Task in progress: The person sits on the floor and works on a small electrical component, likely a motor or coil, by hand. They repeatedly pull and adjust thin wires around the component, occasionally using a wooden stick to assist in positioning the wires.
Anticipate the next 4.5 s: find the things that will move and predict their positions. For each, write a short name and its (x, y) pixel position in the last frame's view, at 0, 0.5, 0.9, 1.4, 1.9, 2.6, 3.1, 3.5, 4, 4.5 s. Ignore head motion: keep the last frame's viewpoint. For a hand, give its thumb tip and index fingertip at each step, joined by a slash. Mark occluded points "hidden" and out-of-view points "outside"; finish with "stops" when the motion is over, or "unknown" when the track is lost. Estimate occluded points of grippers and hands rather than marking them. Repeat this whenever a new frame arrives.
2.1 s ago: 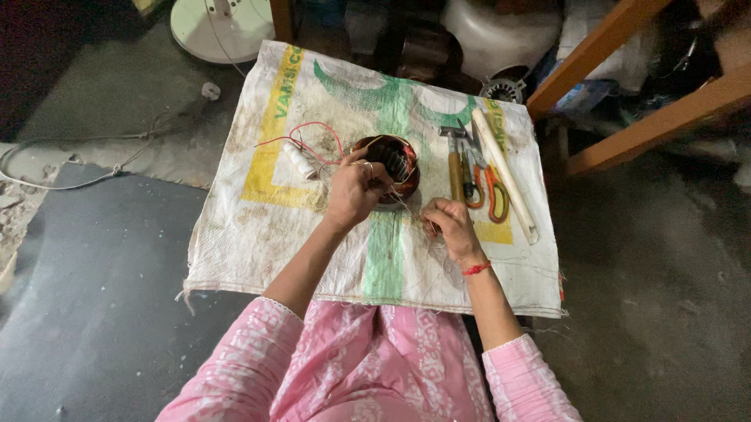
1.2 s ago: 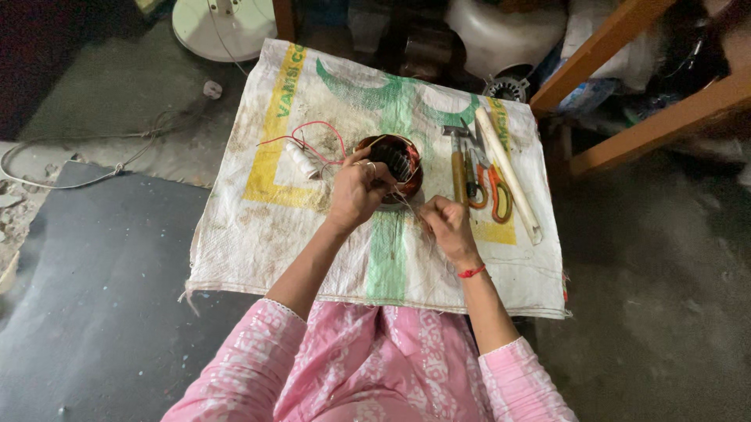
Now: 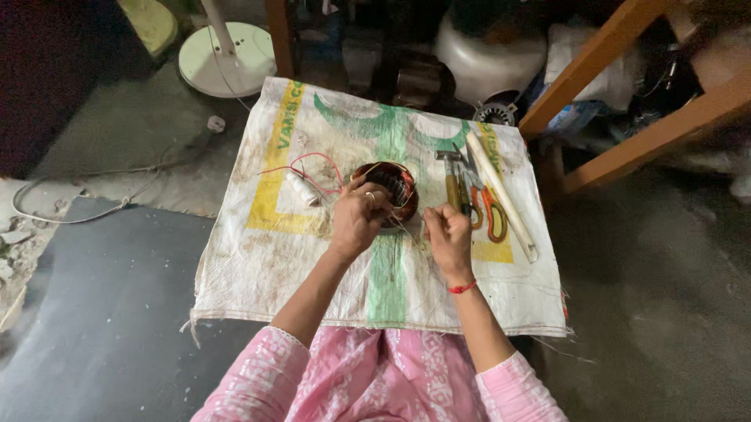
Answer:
white binding thread: (406, 231) (396, 210) (404, 230) stops
right hand: (427, 209)/(429, 226) (405, 207)/(410, 213) (447, 220)/(450, 232) (434, 241)/(440, 254) (426, 237)/(432, 252) (421, 240)/(426, 252) (416, 241)/(422, 252) (417, 241)/(423, 258) (431, 231)/(429, 243) (427, 223)/(428, 234)

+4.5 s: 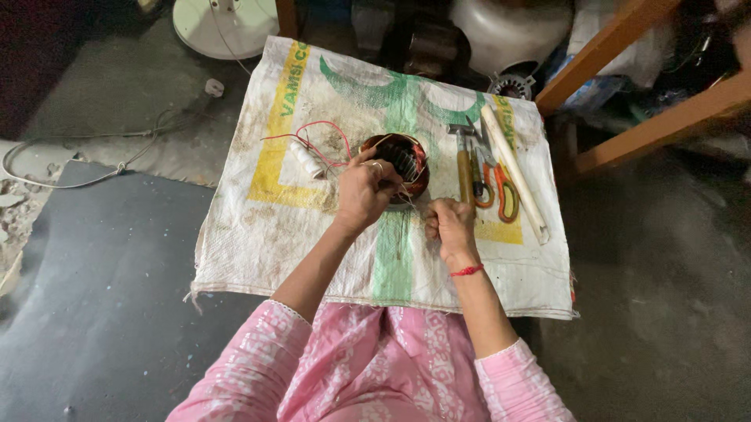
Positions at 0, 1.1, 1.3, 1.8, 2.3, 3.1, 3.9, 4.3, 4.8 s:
white binding thread: (413, 205) (402, 199) (403, 203) (403, 202) (406, 201) (407, 205) (580, 228) (418, 193) (416, 194)
right hand: (433, 201)/(433, 211) (405, 203)/(399, 168) (404, 202)/(401, 177) (409, 194)/(399, 180) (405, 173)/(404, 175) (394, 155)/(401, 148) unknown

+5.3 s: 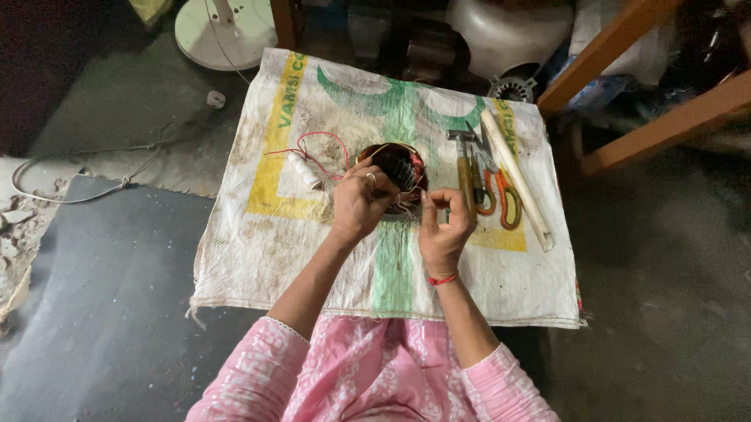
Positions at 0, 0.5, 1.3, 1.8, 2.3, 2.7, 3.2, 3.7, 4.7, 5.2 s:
white binding thread: (413, 199) (407, 204) (401, 203) (429, 205) (434, 223) (466, 229) (511, 227) (472, 237) (452, 228) (511, 197)
right hand: (425, 193)/(432, 197) (418, 206)/(426, 204) (416, 219)/(413, 207) (466, 213)/(477, 207) (560, 173)/(566, 177) (538, 153)/(538, 166) (750, 159)/(729, 172) (646, 92)/(650, 99) (485, 247)/(487, 240) (618, 197)/(621, 205)

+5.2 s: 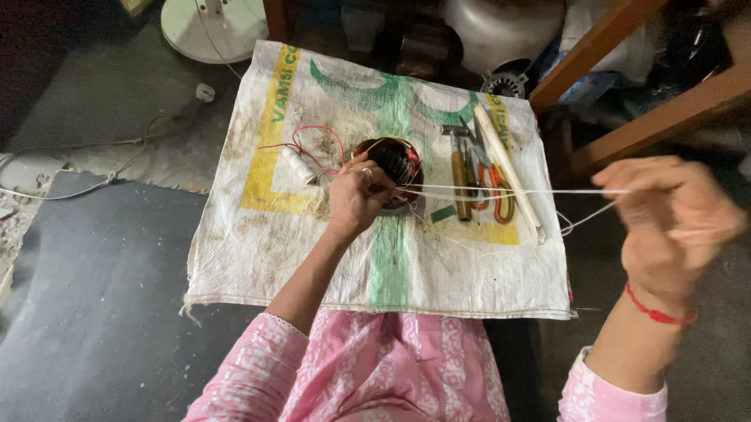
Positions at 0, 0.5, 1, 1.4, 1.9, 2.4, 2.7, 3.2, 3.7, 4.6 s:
white binding thread: (505, 191) (463, 213) (439, 198) (415, 223) (391, 213) (395, 209) (406, 207) (446, 228) (450, 234) (451, 196)
right hand: (609, 190)/(612, 199) (496, 173)/(497, 174) (521, 147)/(527, 139) (413, 242)/(418, 236) (304, 292)/(295, 275) (260, 312)/(264, 281) (391, 269)/(393, 255) (487, 235)/(478, 214) (470, 244)/(476, 234) (478, 155)/(477, 149)

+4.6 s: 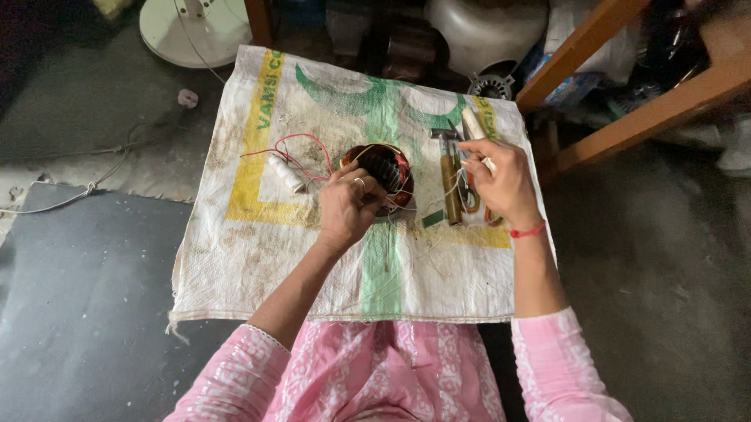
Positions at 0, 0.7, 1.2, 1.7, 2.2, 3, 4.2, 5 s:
white binding thread: (441, 199) (432, 190) (410, 179) (398, 186) (402, 180) (469, 182) (400, 200) (394, 191)
right hand: (467, 158)/(466, 152) (457, 143)/(451, 134) (427, 177)/(427, 181) (414, 172)/(408, 183) (411, 139)/(409, 154) (610, 140)/(591, 154) (413, 201)/(416, 191) (416, 190)/(414, 194)

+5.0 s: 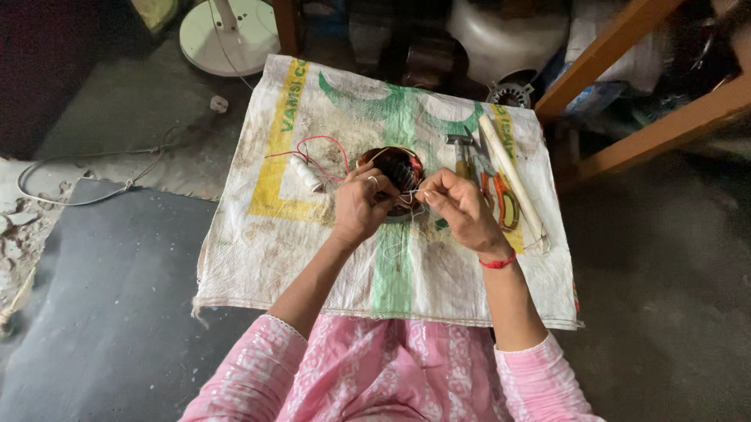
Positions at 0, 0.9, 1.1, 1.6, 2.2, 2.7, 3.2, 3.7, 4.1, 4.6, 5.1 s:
white binding thread: (410, 195) (423, 215) (412, 214) (410, 218) (412, 225) (406, 213) (403, 211) (398, 228) (402, 218) (418, 205) (425, 206)
right hand: (431, 193)/(428, 198) (464, 174)/(472, 175) (412, 217)/(423, 221) (406, 229)/(412, 240) (419, 252)/(433, 260) (404, 217)/(425, 211) (405, 213)/(410, 215) (393, 272)/(403, 271) (442, 264)/(454, 257) (439, 196)/(439, 195) (470, 192)/(455, 196)

